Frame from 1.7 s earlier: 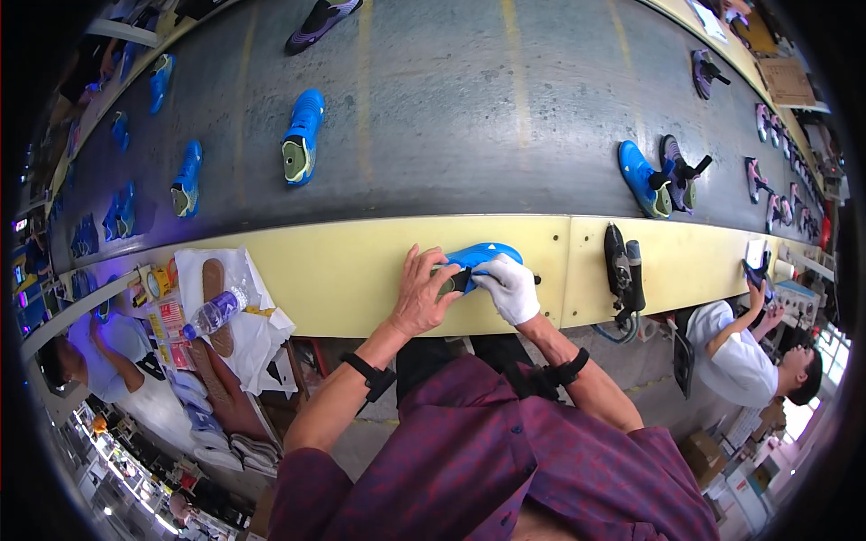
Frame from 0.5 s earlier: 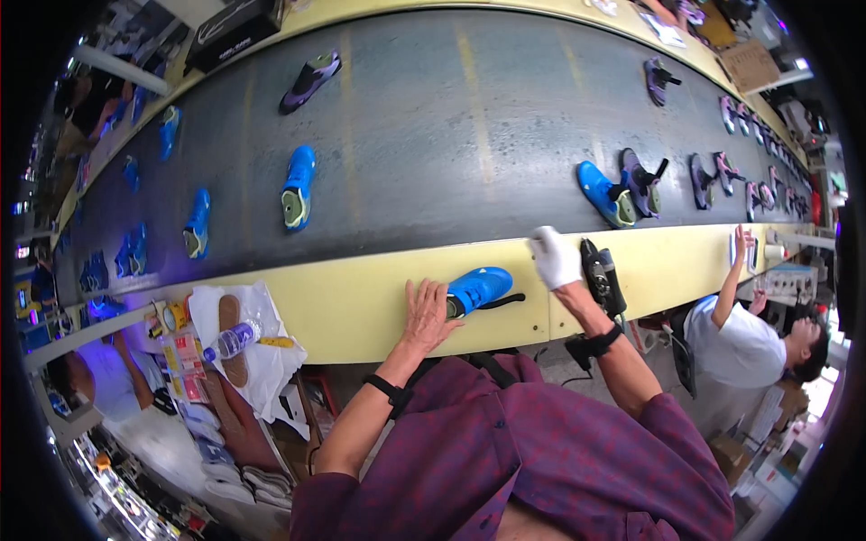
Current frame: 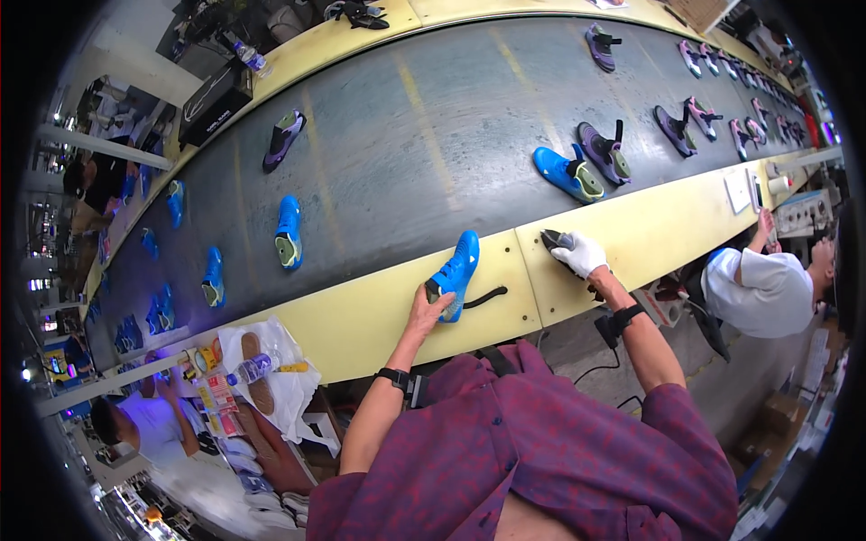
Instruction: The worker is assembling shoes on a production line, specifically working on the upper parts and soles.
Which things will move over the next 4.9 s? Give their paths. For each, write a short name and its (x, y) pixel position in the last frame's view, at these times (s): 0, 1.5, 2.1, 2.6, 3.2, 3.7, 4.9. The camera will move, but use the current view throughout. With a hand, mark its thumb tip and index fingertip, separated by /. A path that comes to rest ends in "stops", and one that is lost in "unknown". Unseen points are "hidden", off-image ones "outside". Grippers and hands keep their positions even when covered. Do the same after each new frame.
blue sneaker: (456, 275) (477, 275) (477, 276) (481, 281) (473, 283) (477, 281) (369, 215)
blue sneaker: (567, 174) (567, 174) (567, 174) (567, 174) (567, 174) (567, 174) (544, 177)
black handheld power tool with hose: (568, 250) (536, 287) (582, 264) (571, 258) (524, 277) (525, 280) (592, 257)
left hand: (454, 295)/(434, 281) (457, 294)/(447, 265) (467, 297)/(499, 287) (479, 299)/(464, 271) (474, 298)/(455, 272) (475, 298)/(459, 270) (400, 255)/(369, 238)
right hand: (555, 252)/(567, 243) (514, 303)/(528, 293) (561, 244)/(573, 243) (554, 262)/(569, 258) (506, 298)/(522, 278) (510, 304)/(525, 287) (573, 196)/(581, 173)

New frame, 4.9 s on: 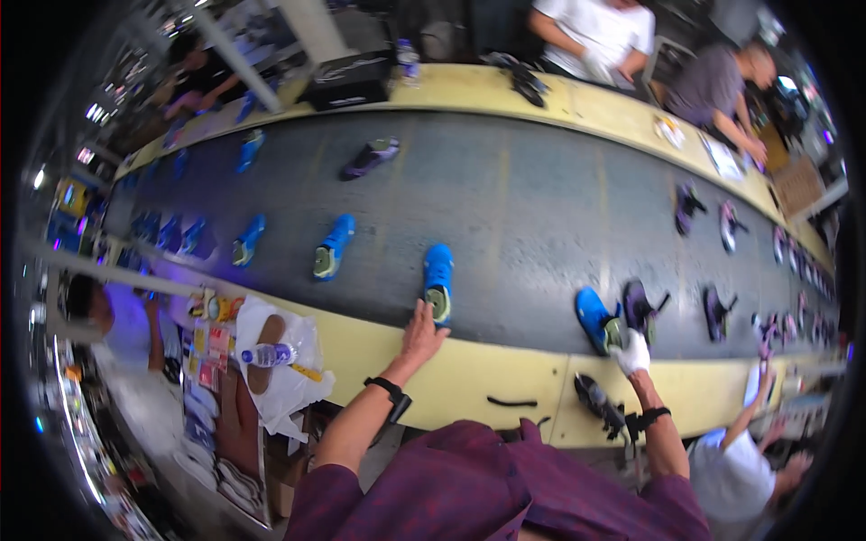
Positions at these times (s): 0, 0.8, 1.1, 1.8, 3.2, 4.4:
blue sneaker: (438, 283) (387, 280) stops
blue sneaker: (598, 321) (543, 322) (480, 349) (496, 371) (496, 364) (501, 384)
left hand: (446, 329)/(427, 300) (495, 353)/(480, 320) (479, 390)/(461, 354) (476, 371)/(482, 363) (476, 408)/(481, 391) (473, 393)/(479, 373)
right hand: (612, 347)/(629, 329) (542, 337)/(547, 331) (501, 387)/(501, 371) (494, 389)/(498, 367) (486, 371)/(487, 362) (477, 392)/(480, 384)

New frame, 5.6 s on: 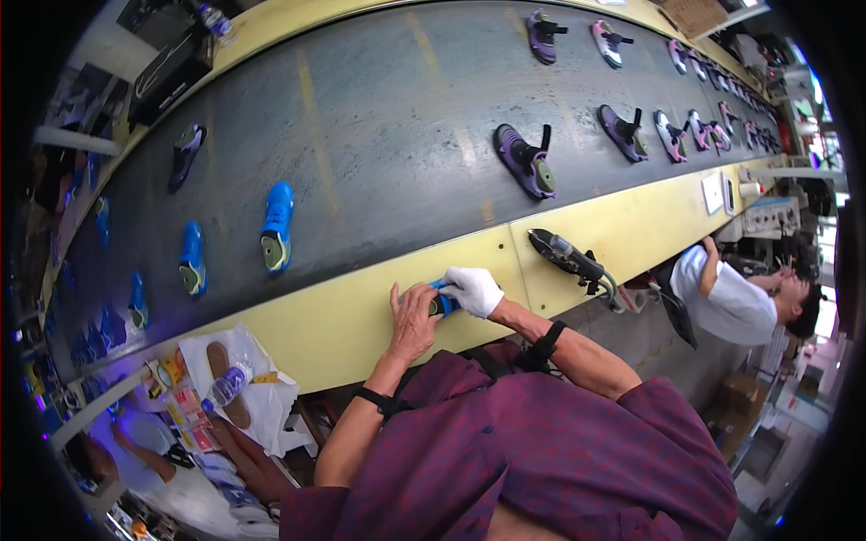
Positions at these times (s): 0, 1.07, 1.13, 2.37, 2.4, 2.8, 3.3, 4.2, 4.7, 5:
blue sneaker: (442, 298) (446, 292) (444, 290) (432, 282) (433, 282) (448, 277) (454, 279) (444, 289) (446, 295) (423, 309)
black handheld power tool with hose: (567, 257) (567, 257) (567, 257) (472, 310) (474, 309) (535, 260) (549, 259) (493, 277) (486, 292) (527, 256)
left hand: (437, 316)/(435, 291) (435, 321)/(422, 289) (429, 320)/(415, 292) (424, 317)/(420, 294) (425, 317)/(421, 294) (449, 314)/(427, 285) (443, 299)/(468, 284) (449, 307)/(427, 276) (455, 308)/(437, 281) (440, 327)/(441, 298)
right hand: (442, 289)/(447, 285) (476, 257)/(480, 253) (502, 248)/(506, 244) (466, 338)/(475, 320) (468, 341)/(477, 323) (512, 269)/(528, 257) (530, 252)/(542, 245) (491, 313)/(504, 291) (486, 331)/(500, 306) (519, 280)/(527, 270)

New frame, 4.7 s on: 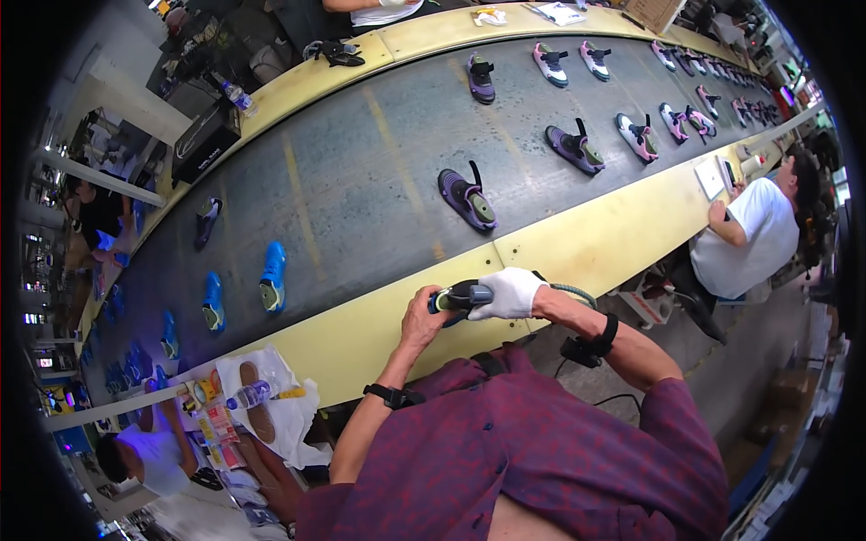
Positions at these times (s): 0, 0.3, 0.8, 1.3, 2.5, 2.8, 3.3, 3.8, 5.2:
blue sneaker: (447, 300) (428, 316) (403, 293) (331, 231) hidden hidden hidden hidden (286, 254)
purple and black sneaker: (467, 199) (467, 199) (467, 199) (467, 199) (451, 268) (453, 305) hidden hidden (439, 294)
black handheld power tool with hose: (480, 293) (520, 262) (540, 257) (541, 258) (557, 273) (550, 264) stops
left hand: (455, 311)/(439, 289) (446, 333)/(444, 305) (415, 309)/(433, 293) (369, 281)/(370, 264) (426, 310)/(429, 301) (413, 310)/(416, 305) (416, 304)/(425, 293) (410, 301)/(415, 295) (426, 279)/(426, 279)
right hand: (473, 318)/(488, 299) (505, 277)/(515, 270) (525, 257)/(540, 252) (528, 256)/(542, 251) (520, 254)/(530, 246) (443, 278)/(447, 274) (441, 305)/(440, 295) (445, 305)/(442, 293) (443, 306)/(427, 288)

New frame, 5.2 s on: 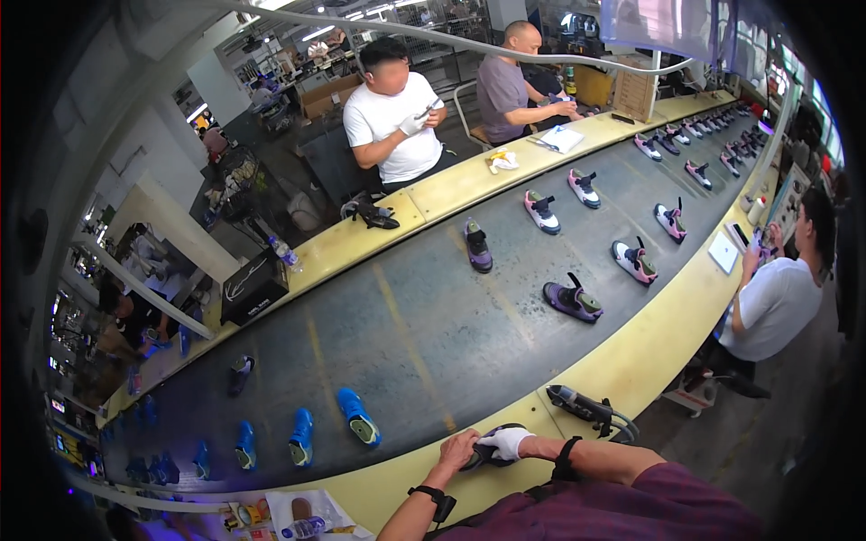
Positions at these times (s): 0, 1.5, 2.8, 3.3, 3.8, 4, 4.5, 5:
thin black shoehorn: hidden hidden (514, 469) (538, 448) stops
left hand: (476, 436)/(477, 435) (486, 468)/(477, 450) (489, 466)/(478, 450) (488, 464)/(483, 442) (497, 464)/(483, 446) (498, 462)/(479, 445) (502, 471)/(478, 443) (496, 457)/(488, 453)
right hand: (495, 457)/(478, 443) (490, 460)/(485, 448) (516, 469)/(508, 460) (500, 445)/(496, 440) (490, 441)/(488, 440) (489, 442)/(481, 443) (492, 430)/(490, 424) (568, 400)/(572, 384)

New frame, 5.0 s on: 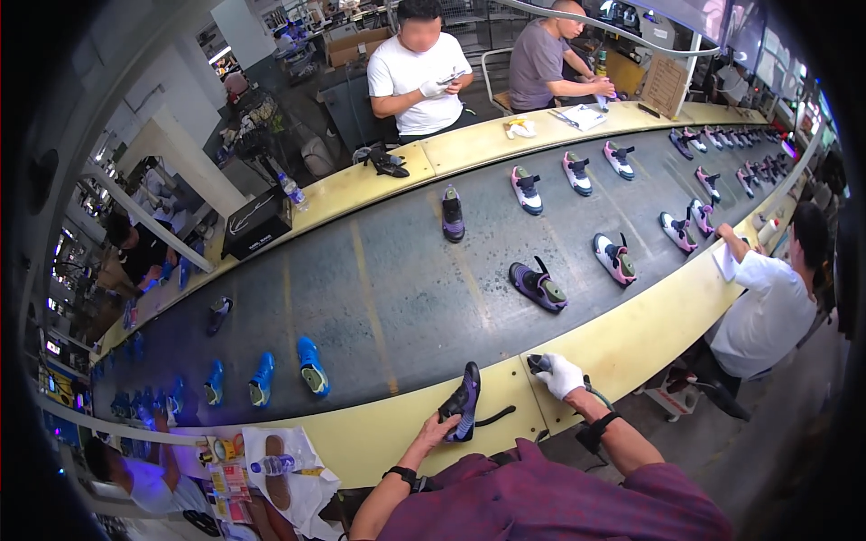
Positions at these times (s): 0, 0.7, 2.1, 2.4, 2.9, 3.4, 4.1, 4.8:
purple and black sneaker: (461, 402) (467, 400) (480, 389) (494, 392) (497, 391) (484, 409) (475, 398) (484, 402)
black handheld power tool with hose: (555, 373) (497, 400) (513, 388) (560, 371) (566, 362) (569, 362) (524, 382) (512, 392)
left hand: (460, 416)/(454, 411) (454, 418)/(450, 405) (468, 412)/(458, 400) (491, 418)/(474, 392) (490, 400)/(509, 386) (490, 423)/(493, 396) (481, 417)/(459, 391) (491, 418)/(473, 392)
right hand: (539, 372)/(546, 357) (481, 420)/(487, 401) (498, 403)/(511, 390) (543, 372)/(558, 361) (548, 361)/(563, 356) (551, 362)/(565, 355) (512, 399)/(526, 382) (505, 414)/(519, 394)

